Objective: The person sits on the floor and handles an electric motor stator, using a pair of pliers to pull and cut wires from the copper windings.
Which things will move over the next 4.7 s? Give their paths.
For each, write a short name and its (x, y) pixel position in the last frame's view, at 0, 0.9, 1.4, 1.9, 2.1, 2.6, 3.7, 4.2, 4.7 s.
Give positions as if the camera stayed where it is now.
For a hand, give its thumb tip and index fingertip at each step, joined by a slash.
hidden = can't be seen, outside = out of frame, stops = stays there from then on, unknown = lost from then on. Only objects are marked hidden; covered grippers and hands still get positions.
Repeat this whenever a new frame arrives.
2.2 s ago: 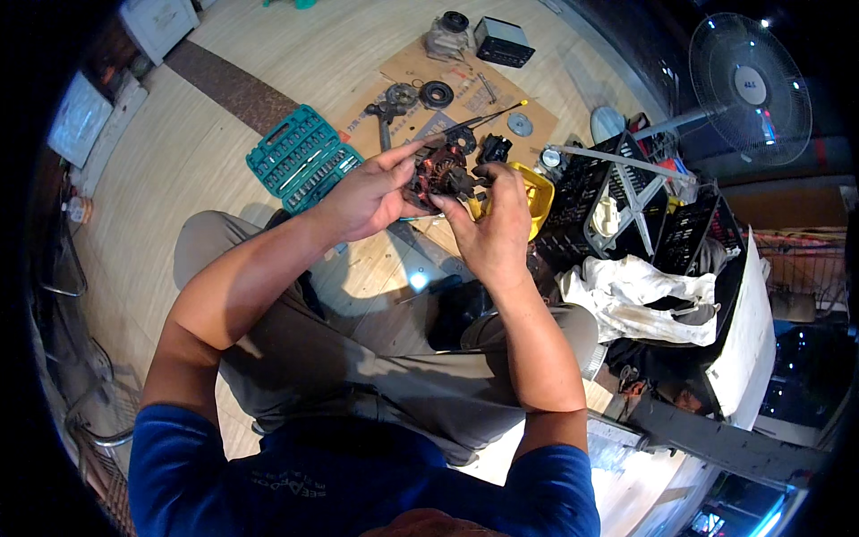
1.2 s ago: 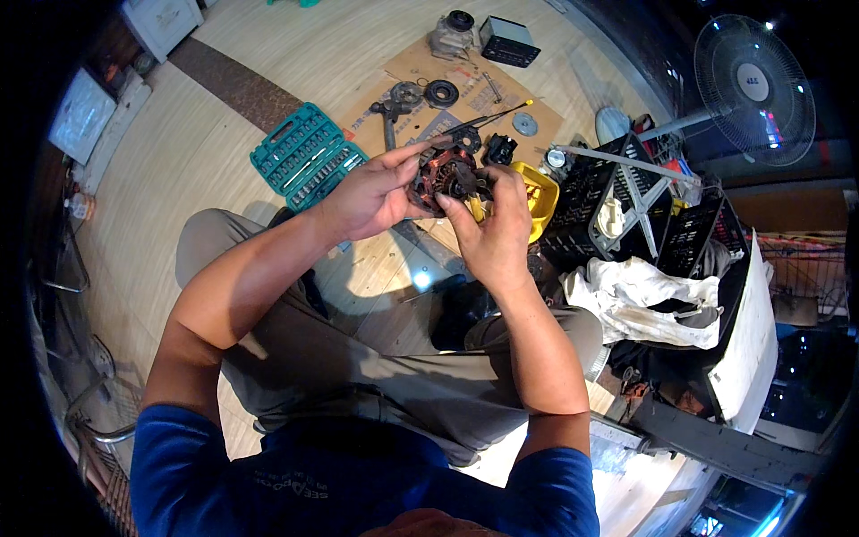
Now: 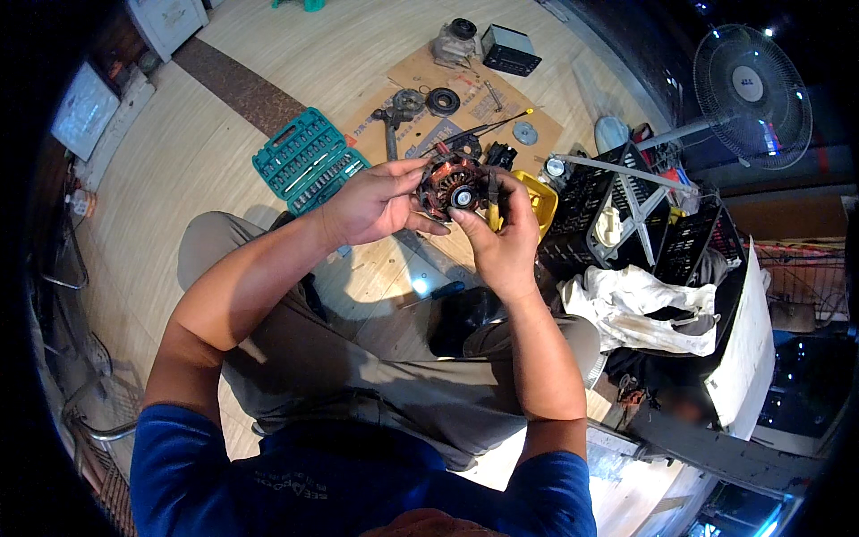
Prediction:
yellow-handled pliers: (494, 205) (490, 213) (486, 214) (516, 198) (509, 201) (490, 206) stops
left hand: (420, 169)/(451, 166) (426, 173)/(454, 169) (432, 183)/(453, 174) (424, 174)/(447, 168) (421, 172)/(446, 164) (420, 171)/(446, 165) stops
right hand: (454, 213)/(485, 181) (452, 220)/(488, 183) (448, 219)/(485, 182) (488, 194)/(495, 186) (483, 197)/(483, 192) (466, 203)/(464, 200) (478, 198)/(465, 193) (468, 201)/(459, 190) (469, 199)/(460, 196)

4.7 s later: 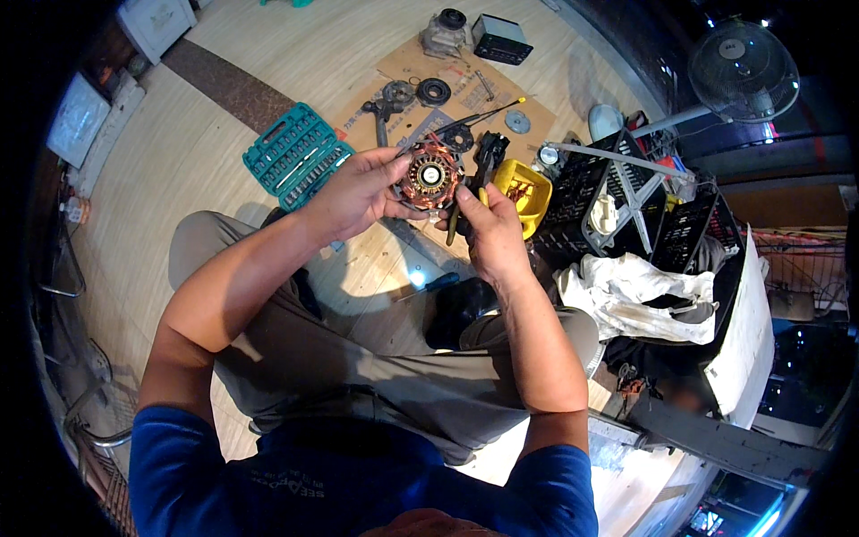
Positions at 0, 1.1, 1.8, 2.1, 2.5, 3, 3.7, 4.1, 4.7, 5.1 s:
left hand: (403, 157)/(430, 159) (409, 166)/(430, 160) (405, 162)/(429, 161) (405, 163)/(429, 152) (409, 172)/(427, 148) (403, 162)/(424, 146) (403, 155)/(416, 145) (402, 154)/(415, 145) (407, 166)/(427, 151) (401, 162)/(425, 155)
right hand: (459, 188)/(450, 185) (448, 202)/(446, 190) (457, 190)/(447, 192) (452, 194)/(444, 188) (446, 204)/(443, 190) (443, 204)/(445, 192) (435, 208)/(438, 192) (440, 206)/(439, 190) (454, 193)/(450, 181) (457, 192)/(452, 179)

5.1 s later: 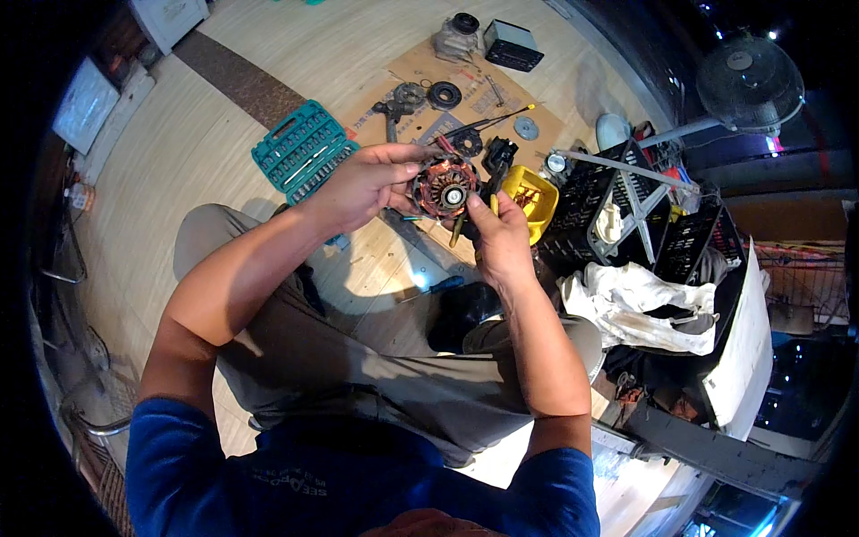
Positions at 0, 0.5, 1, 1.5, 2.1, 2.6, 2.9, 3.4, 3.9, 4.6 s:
motor stator with copper windings: (447, 187) (449, 188) (455, 192) (455, 207) (443, 181) (457, 190) (454, 190) (445, 184) (446, 180) (459, 183)
yellow-handled pliers: (489, 199) (490, 199) (502, 200) (503, 188) (485, 189) (501, 189) (500, 188) (489, 188) (483, 194) (500, 197)
left hand: (415, 163)/(438, 157) (416, 165)/(443, 160) (423, 169)/(447, 161) (430, 186)/(448, 184) (422, 169)/(433, 158) (419, 171)/(433, 165) (423, 172)/(434, 170) (424, 172)/(437, 166) (421, 167)/(431, 163) (417, 167)/(437, 158)
right hand: (468, 195)/(464, 182) (474, 193)/(466, 182) (481, 192)/(476, 178) (480, 187)/(473, 179) (470, 188)/(461, 185) (485, 183)/(474, 177) (484, 182)/(473, 175) (480, 181)/(469, 174) (455, 200)/(459, 176) (465, 206)/(475, 168)

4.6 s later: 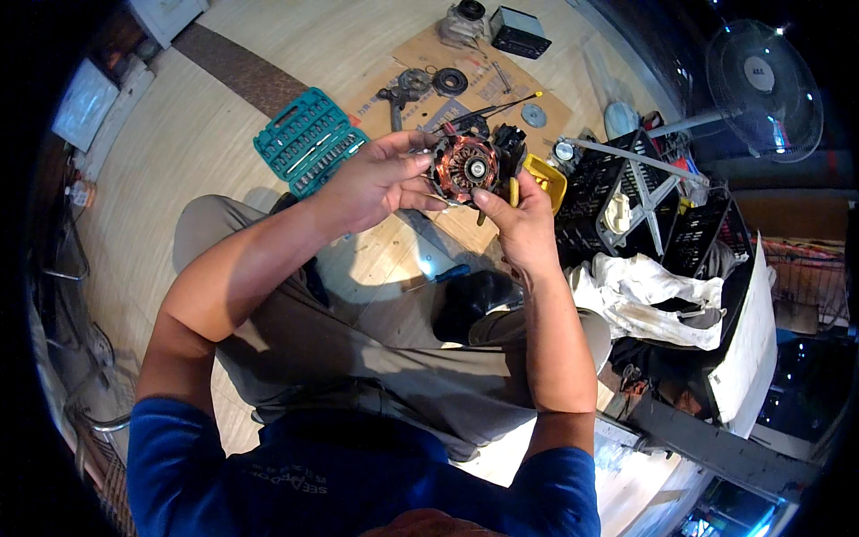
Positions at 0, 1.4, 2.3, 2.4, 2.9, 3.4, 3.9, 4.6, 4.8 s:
motor stator with copper windings: (466, 169) (461, 166) (443, 162) (440, 162) (436, 163) (434, 164) (431, 174) (431, 169) (430, 153)
yellow-handled pliers: (509, 184) (510, 181) (512, 177) (509, 180) (479, 181) (469, 183) (463, 185) (507, 173) (519, 185)
left hand: (421, 153)/(442, 144) (422, 156)/(439, 149) (424, 156)/(440, 145) (424, 156)/(439, 145) (424, 156)/(430, 144) (425, 156)/(427, 149) (424, 160)/(427, 161) (419, 159)/(427, 152) (416, 157)/(428, 143)
right hand: (471, 194)/(482, 154) (478, 187)/(483, 156) (485, 185)/(504, 158) (486, 187)/(506, 156) (494, 191)/(489, 152) (485, 195)/(478, 155) (481, 200)/(472, 163) (506, 183)/(512, 158) (491, 180)/(502, 173)

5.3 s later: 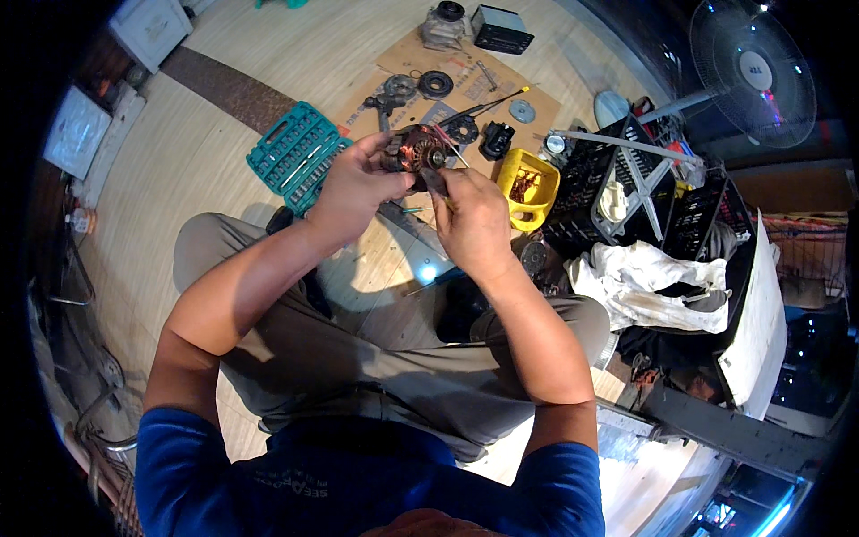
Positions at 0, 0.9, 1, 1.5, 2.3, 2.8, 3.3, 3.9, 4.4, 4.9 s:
motor stator with copper windings: (415, 152) (404, 139) (406, 138) (401, 130) (385, 125) (395, 149) (394, 150) (375, 113) (334, 114) (354, 132)
yellow-handled pliers: (438, 187) (453, 175) (450, 176) (443, 180) (495, 171) (520, 175) (535, 175) (480, 219) (409, 247) (422, 241)
left hand: (408, 177)/(405, 140) (390, 155)/(401, 125) (392, 158)/(399, 125) (383, 145)/(394, 116) (341, 119)/(382, 106) (367, 132)/(396, 114) (371, 139)/(391, 114) (336, 103)/(363, 93) (308, 101)/(336, 87) (333, 111)/(356, 109)
right hand: (436, 199)/(442, 176) (439, 177)/(447, 170) (437, 180)/(445, 170) (431, 184)/(438, 177) (471, 165)/(465, 161) (498, 170)/(493, 158) (513, 169)/(509, 166) (467, 199)/(466, 215) (413, 234)/(417, 247) (427, 227)/(440, 234)

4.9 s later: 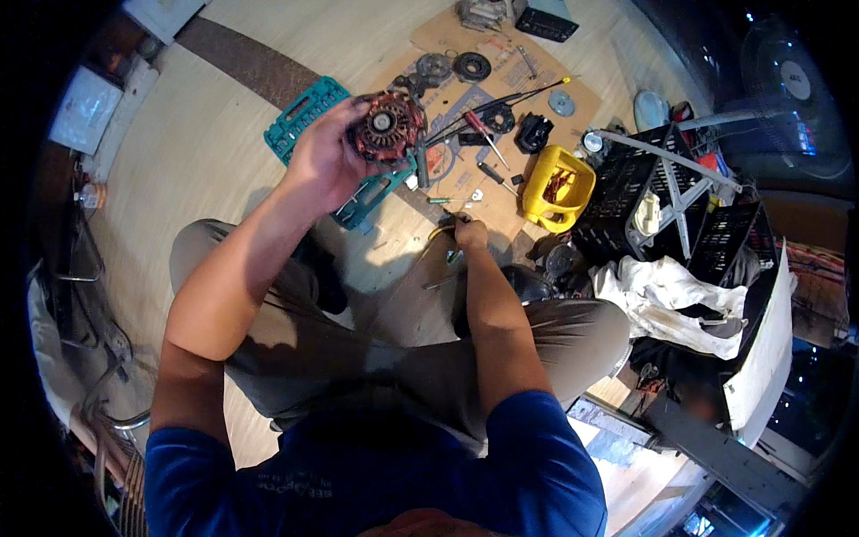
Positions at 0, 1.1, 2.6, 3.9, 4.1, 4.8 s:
motor stator with copper windings: (387, 128) (437, 193) (392, 151) (394, 107) (415, 132) (373, 103)
yellow-handled pliers: (446, 230) (464, 247) stops
left hand: (362, 102)/(389, 100) (444, 165)/(457, 160) (400, 126)/(412, 118) (376, 88)/(388, 71) (404, 116)/(413, 91) (352, 83)/(380, 74)
right hand: (453, 217)/(465, 225) (503, 188)/(504, 179) (564, 211)/(560, 204) (503, 196)/(528, 156) (443, 198)/(454, 164) (476, 203)/(473, 196)

